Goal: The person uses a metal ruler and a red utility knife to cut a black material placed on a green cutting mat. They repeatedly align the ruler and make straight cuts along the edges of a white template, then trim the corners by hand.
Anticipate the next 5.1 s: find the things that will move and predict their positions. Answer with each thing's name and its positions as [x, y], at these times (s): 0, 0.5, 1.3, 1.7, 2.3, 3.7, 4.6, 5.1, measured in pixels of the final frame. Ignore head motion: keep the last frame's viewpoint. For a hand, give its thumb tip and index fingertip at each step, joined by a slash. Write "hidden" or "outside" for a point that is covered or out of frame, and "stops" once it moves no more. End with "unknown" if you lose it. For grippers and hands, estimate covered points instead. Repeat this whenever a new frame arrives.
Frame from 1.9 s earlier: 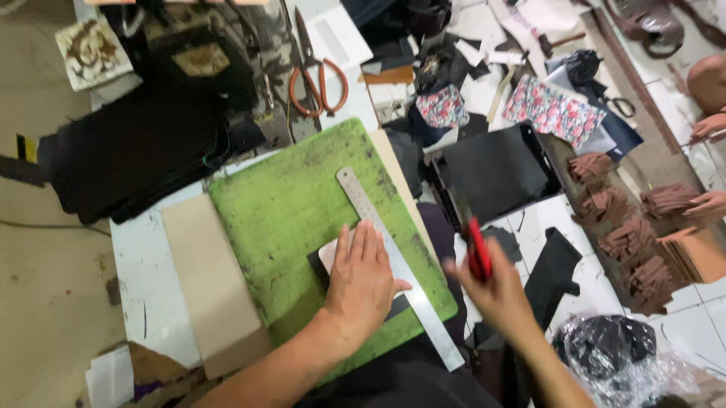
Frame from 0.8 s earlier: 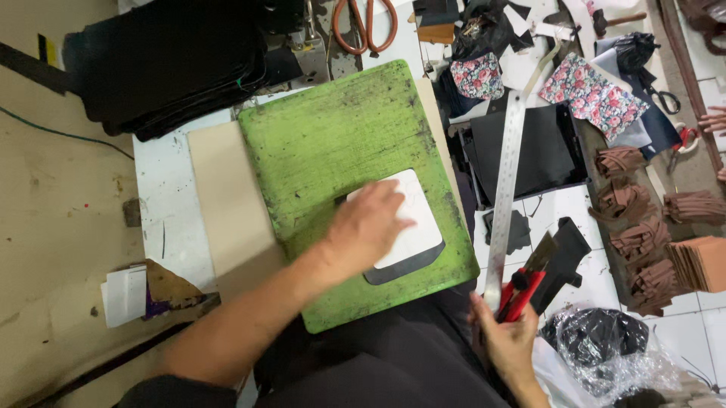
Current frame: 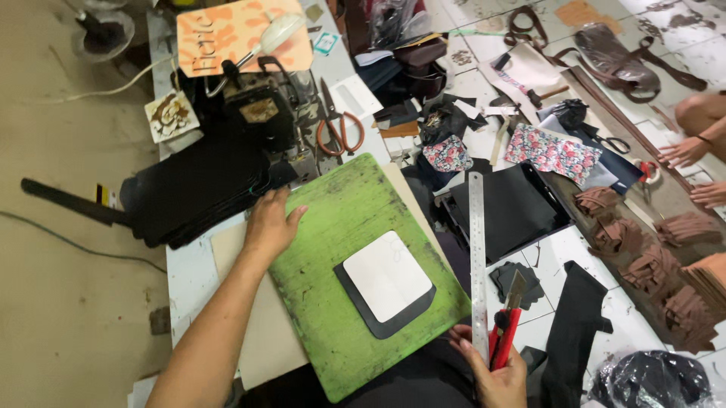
green cutting mat: [365, 275] [359, 268] [352, 275] [337, 292] [329, 293] stops
metal ruler: [478, 278] [486, 234] [428, 144] [384, 155] [419, 242] [377, 258] stops
red utility knife: [507, 324] [510, 280] [466, 182] [424, 183] [474, 288] [408, 319] [413, 329] [411, 329]
left hand: [304, 208]/[288, 191] [285, 230]/[263, 213] [281, 346]/[252, 326] [276, 386]/[243, 367] [366, 265]/[351, 239] [375, 269]/[356, 230] stops
right hand: [464, 342]/[463, 331] [466, 293]/[475, 276] [434, 209]/[435, 202] [401, 212]/[397, 205] [448, 317]/[452, 294] [415, 330]/[410, 291] [424, 336]/[416, 299] [422, 337]/[415, 298]

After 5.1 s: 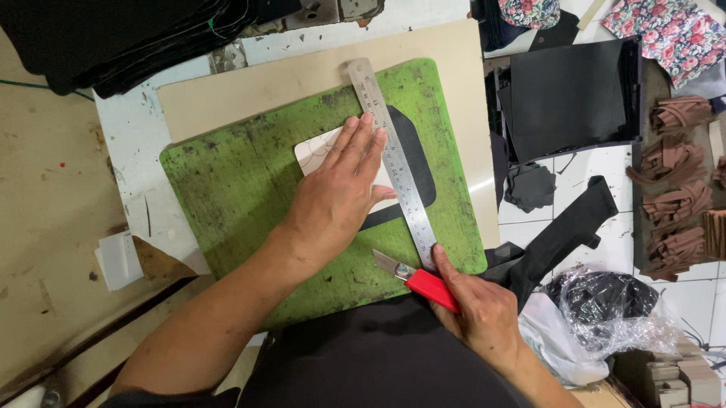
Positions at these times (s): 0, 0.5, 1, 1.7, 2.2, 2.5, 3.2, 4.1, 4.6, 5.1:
red utility knife: [421, 282] [420, 281] [419, 279] [418, 278] [453, 269] [441, 172] [444, 254] [429, 272] [431, 272] [439, 177]
left hand: [394, 193]/[382, 133] [395, 194]/[381, 133] [395, 194]/[381, 133] [394, 192]/[381, 133] [406, 197]/[380, 131] [410, 196]/[382, 128] stops
right hand: [431, 289]/[439, 251] [431, 290]/[438, 250] [432, 289]/[438, 248] [433, 289]/[437, 249] [458, 288]/[459, 250] [454, 231]/[459, 175] [425, 279]/[447, 237] [431, 282]/[442, 247] [430, 284]/[442, 249] [449, 227]/[456, 175]

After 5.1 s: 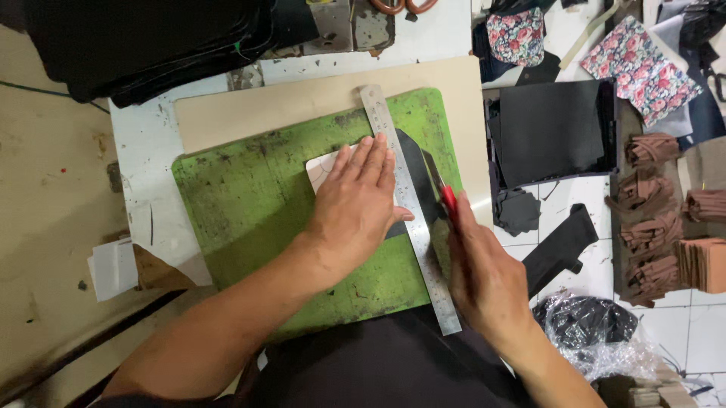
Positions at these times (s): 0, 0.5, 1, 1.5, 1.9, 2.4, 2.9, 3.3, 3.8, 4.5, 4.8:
red utility knife: [446, 197] [416, 170] [446, 270] [420, 166] [419, 180] [467, 261] [413, 162] [451, 275] [416, 154] [487, 238] [442, 145]
left hand: [414, 218]/[390, 152] [404, 215]/[391, 155] [415, 216]/[389, 152] [412, 215]/[390, 155] [392, 202]/[392, 154] [415, 217]/[391, 155] [400, 201]/[392, 154] [415, 215]/[392, 154] [399, 201]/[392, 159] [412, 220]/[389, 162] [415, 220]/[391, 159]
right hand: [453, 244]/[462, 196] [429, 225]/[423, 166] [470, 338]/[454, 275] [408, 226]/[425, 159] [435, 247]/[424, 179] [496, 350]/[475, 262] [409, 219]/[420, 159] [476, 353]/[461, 281] [420, 213]/[424, 145] [474, 287]/[481, 234] [422, 194]/[441, 179]

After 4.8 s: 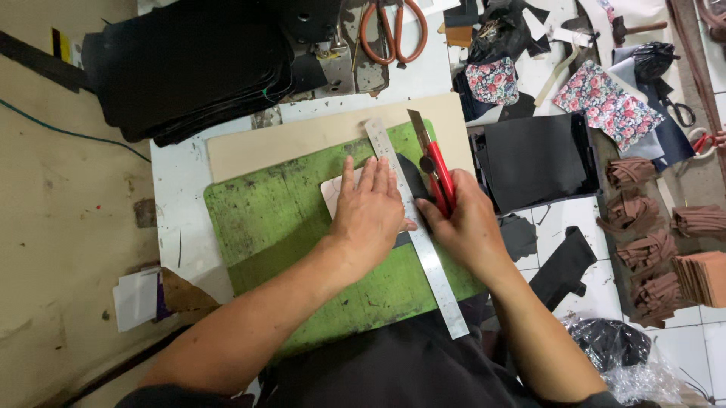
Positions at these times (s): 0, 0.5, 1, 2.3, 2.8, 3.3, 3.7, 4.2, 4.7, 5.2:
metal ruler: [416, 228] [414, 229] [416, 230] [432, 207] [435, 198] [437, 196] [437, 196] [437, 196] [438, 191] [519, 212]
red utility knife: [434, 161] [530, 147] [505, 176] [463, 262] [465, 242] [415, 170] [400, 155] [430, 151] [486, 227] [535, 282]
black offcut strip: [415, 187] [492, 153] [482, 161] hidden hidden hidden hidden hidden hidden hidden
right hand: [421, 204]/[436, 190] [496, 178]/[512, 167] [480, 194]/[489, 192] [455, 273]/[456, 249] [455, 252]/[460, 239] [417, 198]/[429, 174] [414, 178]/[416, 155] [426, 169]/[437, 155] [459, 253]/[489, 240] [486, 296]/[507, 315]

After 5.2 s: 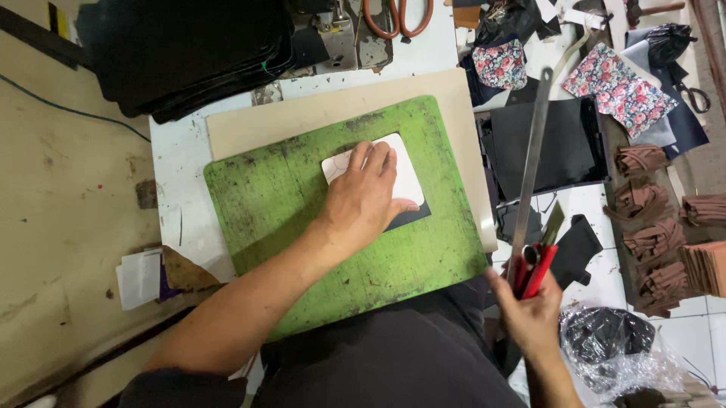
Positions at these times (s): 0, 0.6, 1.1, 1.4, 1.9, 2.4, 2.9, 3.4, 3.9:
green cutting mat: [346, 219] [349, 218] [349, 210] [352, 206] [388, 199] [387, 208] [389, 199] stops
metal ruler: [528, 187] [518, 207] [528, 192] [544, 180] [560, 78] [505, 68] [440, 146] [423, 157] [424, 156]
red utility knife: [542, 258] [515, 283] [533, 240] [545, 220] [559, 118] [521, 85] [456, 181] [436, 176] [384, 155]
white rounded template: [373, 181] [373, 181] [373, 181] [373, 181] [373, 181] [373, 181] [373, 181] [373, 181] [352, 176]
black material piece: [375, 187] [375, 187] [375, 187] [375, 187] [375, 187] [375, 187] [375, 187] [375, 187] [355, 176]
left hand: [417, 210]/[390, 153] [309, 140]/[304, 123] [292, 135]/[294, 127] [284, 143]/[288, 134] [301, 209]/[294, 190] [309, 266]/[299, 234] [364, 215]/[362, 174] [367, 202]/[363, 160] [327, 191]/[329, 169]
right hand: [491, 273]/[512, 292] [469, 289]/[467, 286] [480, 258]/[482, 245] [484, 230]/[497, 223] [501, 138]/[520, 131] [469, 114]/[476, 110] [432, 208]/[460, 200] [427, 193]/[440, 178] [381, 182]/[391, 154]

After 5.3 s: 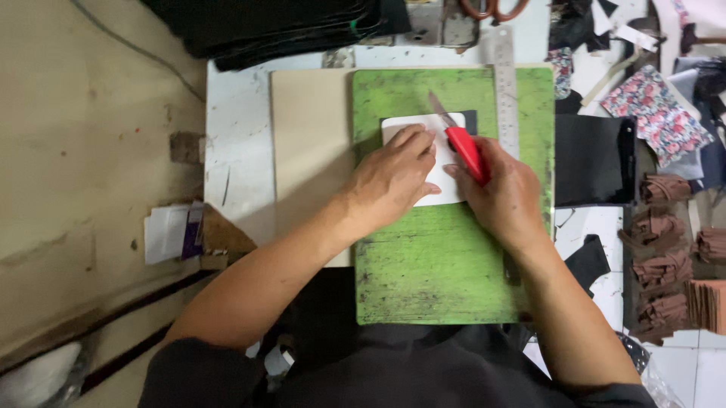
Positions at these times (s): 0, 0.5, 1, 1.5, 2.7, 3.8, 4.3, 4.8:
metal ruler: [508, 153] [512, 154] [517, 172] [462, 167] stops
red utility knife: [462, 144] [545, 227] [575, 245] [460, 260] [447, 269] stops
left hand: [436, 193]/[432, 155] [446, 194]/[451, 141] [450, 198]/[454, 135] stops
right hand: [451, 172]/[466, 141] [515, 249]/[552, 234] [542, 259]/[550, 235] [457, 276]/[480, 234] [455, 292]/[473, 241] stops

